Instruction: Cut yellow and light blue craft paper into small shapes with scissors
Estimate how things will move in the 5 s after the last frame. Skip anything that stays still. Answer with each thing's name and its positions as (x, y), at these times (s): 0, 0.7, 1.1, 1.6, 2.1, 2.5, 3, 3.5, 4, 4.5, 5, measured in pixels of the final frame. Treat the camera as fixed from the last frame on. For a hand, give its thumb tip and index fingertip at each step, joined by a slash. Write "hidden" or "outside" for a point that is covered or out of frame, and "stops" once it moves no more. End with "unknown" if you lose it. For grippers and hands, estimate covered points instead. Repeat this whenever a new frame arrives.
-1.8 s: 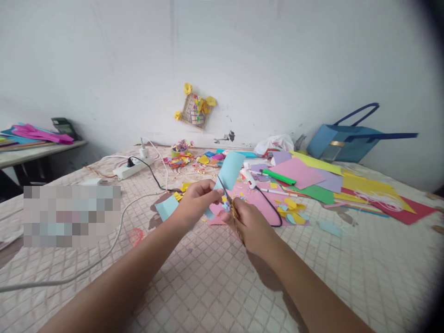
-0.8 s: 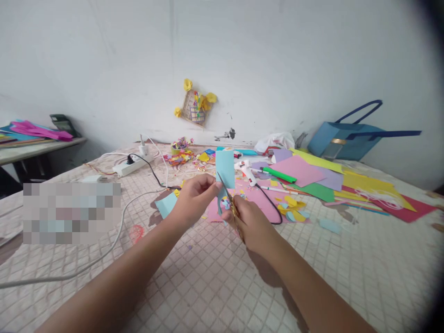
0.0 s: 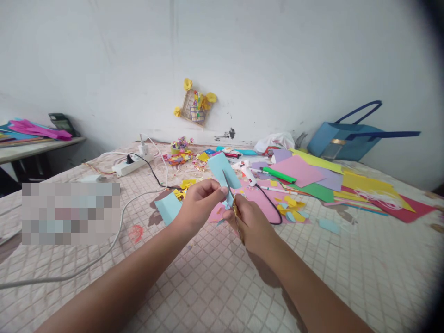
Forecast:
light blue paper strip: (223, 172) (216, 175) (216, 176) (217, 176) (217, 177) (218, 179) (218, 180) (220, 181) (220, 183) stops
left hand: (228, 189)/(223, 197) (218, 177)/(213, 178) (220, 179)/(215, 179) (219, 180)/(215, 179) (220, 180)/(215, 180) (222, 183)/(217, 181) (223, 183)/(218, 182) (225, 185)/(218, 186) (226, 187)/(218, 191) (219, 185)/(211, 174) (215, 182)/(219, 180)

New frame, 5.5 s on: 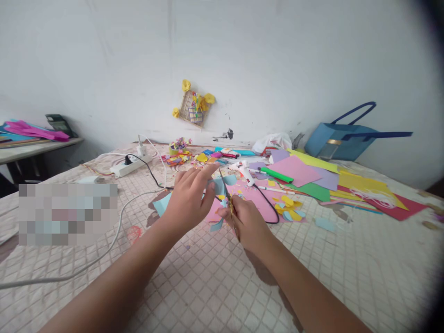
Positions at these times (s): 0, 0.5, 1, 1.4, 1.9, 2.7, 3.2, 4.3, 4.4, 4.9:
gold-handled scissors: (230, 202) (228, 202) (226, 204) (224, 205) (230, 197) (315, 176) (286, 181) (275, 180) (271, 181) (227, 204)
light blue paper strip: (220, 185) (219, 186) (220, 185) (216, 186) (198, 228) (198, 228) (199, 217) (227, 185) (221, 189) (190, 169)
left hand: (211, 187)/(220, 167) (210, 186)/(221, 171) (217, 184)/(221, 170) (217, 187)/(221, 186) (208, 175)/(211, 172) (229, 203)/(224, 202) (198, 230)/(201, 221) (234, 199)/(217, 204) (235, 199)/(215, 206) (210, 178)/(204, 189)
right hand: (216, 210)/(232, 216) (216, 210)/(232, 217) (218, 210)/(228, 216) (221, 211)/(227, 216) (223, 201)/(233, 208) (297, 174)/(287, 189) (266, 183)/(267, 197) (240, 194)/(252, 192) (239, 194)/(251, 192) (214, 214)/(223, 214)

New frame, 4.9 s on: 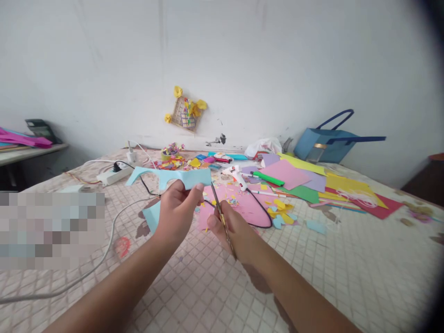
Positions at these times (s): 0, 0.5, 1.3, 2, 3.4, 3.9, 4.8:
light blue paper strip: (180, 178) (191, 188) (194, 188) (194, 184) (200, 174) (201, 174) (205, 176)
left hand: (202, 186)/(196, 197) (213, 194)/(204, 206) (213, 196)/(201, 208) (210, 197)/(201, 206) (213, 193)/(212, 210) (212, 193)/(209, 210) (211, 195)/(204, 208)
right hand: (207, 222)/(216, 222) (208, 218)/(216, 222) (211, 216)/(215, 222) (211, 219)/(220, 225) (213, 220)/(216, 225) (213, 217)/(221, 224) (214, 219)/(225, 225)

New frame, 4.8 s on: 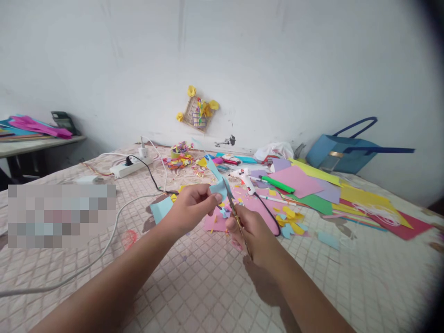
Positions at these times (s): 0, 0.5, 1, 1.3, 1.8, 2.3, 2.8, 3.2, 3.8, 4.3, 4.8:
left hand: (221, 197)/(212, 209) (223, 195)/(220, 212) (220, 191)/(218, 216) (220, 191)/(216, 215) (223, 195)/(217, 218) (220, 191)/(217, 208) (219, 189)/(217, 201) (221, 190)/(217, 194) (226, 195)/(216, 203) stops
right hand: (222, 221)/(232, 229) (223, 221)/(228, 227) (222, 221)/(228, 229) (221, 222)/(228, 228) (222, 221)/(231, 230) (218, 223)/(222, 228) (220, 220)/(225, 228) (223, 221)/(233, 231) (222, 220)/(233, 228) (221, 221)/(228, 227) (223, 219)/(233, 229)

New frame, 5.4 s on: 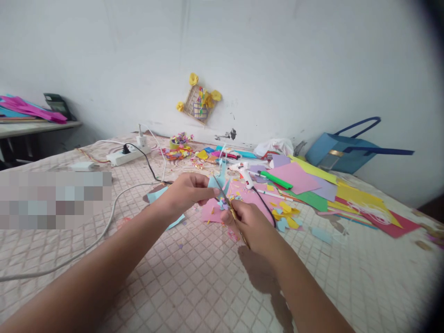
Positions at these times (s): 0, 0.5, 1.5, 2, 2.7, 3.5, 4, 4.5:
gold-handled scissors: (230, 206) (230, 206) (228, 213) (227, 211) (243, 193) (328, 215) (196, 261) (253, 209)
light blue paper strip: (221, 177) (221, 180) (219, 194) (249, 194) (284, 213) (320, 233) stops
small light blue paper cutout: hidden hidden hidden (209, 197) (222, 197) (206, 209) (209, 215) (214, 216)
left hand: (221, 193)/(210, 200) (221, 195)/(209, 202) (210, 206)/(197, 209) (212, 206)/(198, 208) (231, 208)/(220, 205) (203, 218)/(210, 209) (203, 218)/(206, 216) (204, 219)/(208, 220)
right hand: (219, 213)/(231, 223) (219, 212)/(230, 222) (221, 222)/(237, 228) (220, 220)/(236, 226) (225, 205)/(228, 207) (312, 218)/(325, 229) (198, 283)/(212, 278) (245, 221)/(259, 230)

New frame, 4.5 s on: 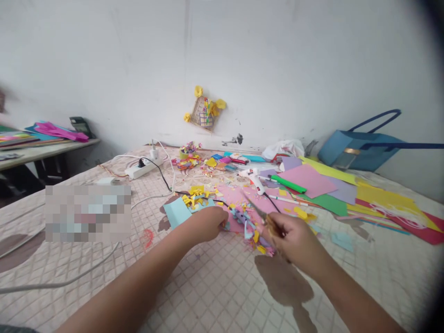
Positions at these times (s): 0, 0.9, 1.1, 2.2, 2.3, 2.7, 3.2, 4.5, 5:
gold-handled scissors: (267, 219) (246, 181) (217, 181) (235, 199) (233, 199) (234, 204) (244, 195) (230, 211) (230, 207)
light blue paper rectangle: (178, 212) (178, 212) (178, 212) (188, 227) (189, 231) (189, 228) (204, 201) (220, 246) (221, 239)
small light blue paper cutout: (228, 225) (194, 183) hidden hidden hidden hidden hidden hidden hidden
left hand: (218, 229)/(222, 229) (194, 189)/(198, 178) (196, 190)/(197, 170) (182, 211)/(185, 203) (191, 213)/(193, 204) (201, 202)/(198, 192) (200, 189)/(196, 184) (210, 219)/(211, 217) (210, 200)/(209, 204)
right hand: (260, 231)/(274, 240) (241, 189)/(244, 195) (216, 189)/(220, 194) (229, 207)/(240, 215) (227, 208)/(236, 215) (223, 205)/(227, 217) (230, 202)/(232, 203) (222, 221)/(232, 219) (215, 222)/(230, 217)

